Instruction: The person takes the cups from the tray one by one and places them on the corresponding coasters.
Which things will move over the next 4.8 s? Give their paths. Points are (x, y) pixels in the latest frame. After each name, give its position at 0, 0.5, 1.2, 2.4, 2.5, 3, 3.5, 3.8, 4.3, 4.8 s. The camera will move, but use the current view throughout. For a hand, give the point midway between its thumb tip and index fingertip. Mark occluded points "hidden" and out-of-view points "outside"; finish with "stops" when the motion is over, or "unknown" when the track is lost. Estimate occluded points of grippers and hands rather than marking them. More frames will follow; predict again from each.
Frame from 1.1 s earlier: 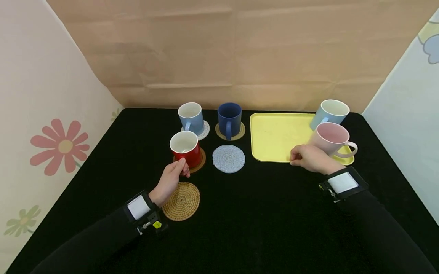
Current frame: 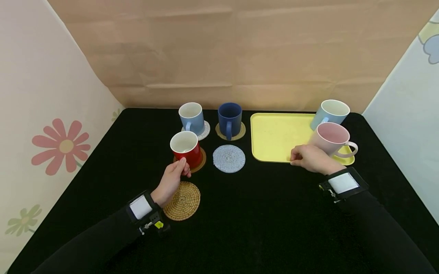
pink mug: (331, 140) (331, 140) (331, 140) (329, 141) (329, 142) (329, 143) (327, 143) (325, 144) (319, 142) (317, 143)
left hand: (188, 166) (187, 166) (189, 167) (261, 177) stops

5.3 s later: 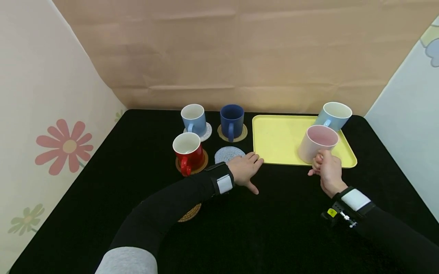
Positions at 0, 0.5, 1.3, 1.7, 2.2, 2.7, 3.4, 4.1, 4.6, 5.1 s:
pink mug: (318, 144) (317, 142) (298, 139) (279, 141) (257, 145) (240, 146) (230, 146) (230, 149) stops
left hand: (265, 177) (265, 178) (249, 181) (228, 196) (220, 194) (218, 195) (216, 199) stops
right hand: (328, 157) (327, 155) (309, 153) (288, 157) (265, 162) (247, 164) (236, 162) (233, 165) (231, 170) (227, 171)

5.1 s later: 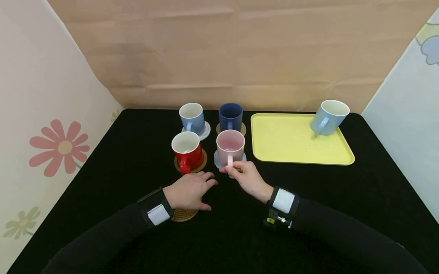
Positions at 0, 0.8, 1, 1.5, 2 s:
left hand: (216, 199) (217, 199) (218, 198) (223, 192) (224, 189)
right hand: (227, 170) (234, 170) (246, 169) (299, 145) (354, 111)

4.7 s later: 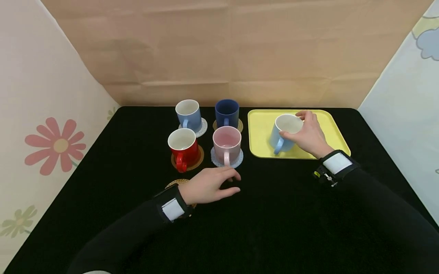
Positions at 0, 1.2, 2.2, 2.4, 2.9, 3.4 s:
left hand: (242, 188) (285, 143) (288, 147) (289, 148) (294, 149) (280, 153)
right hand: (295, 123) (310, 160) stops

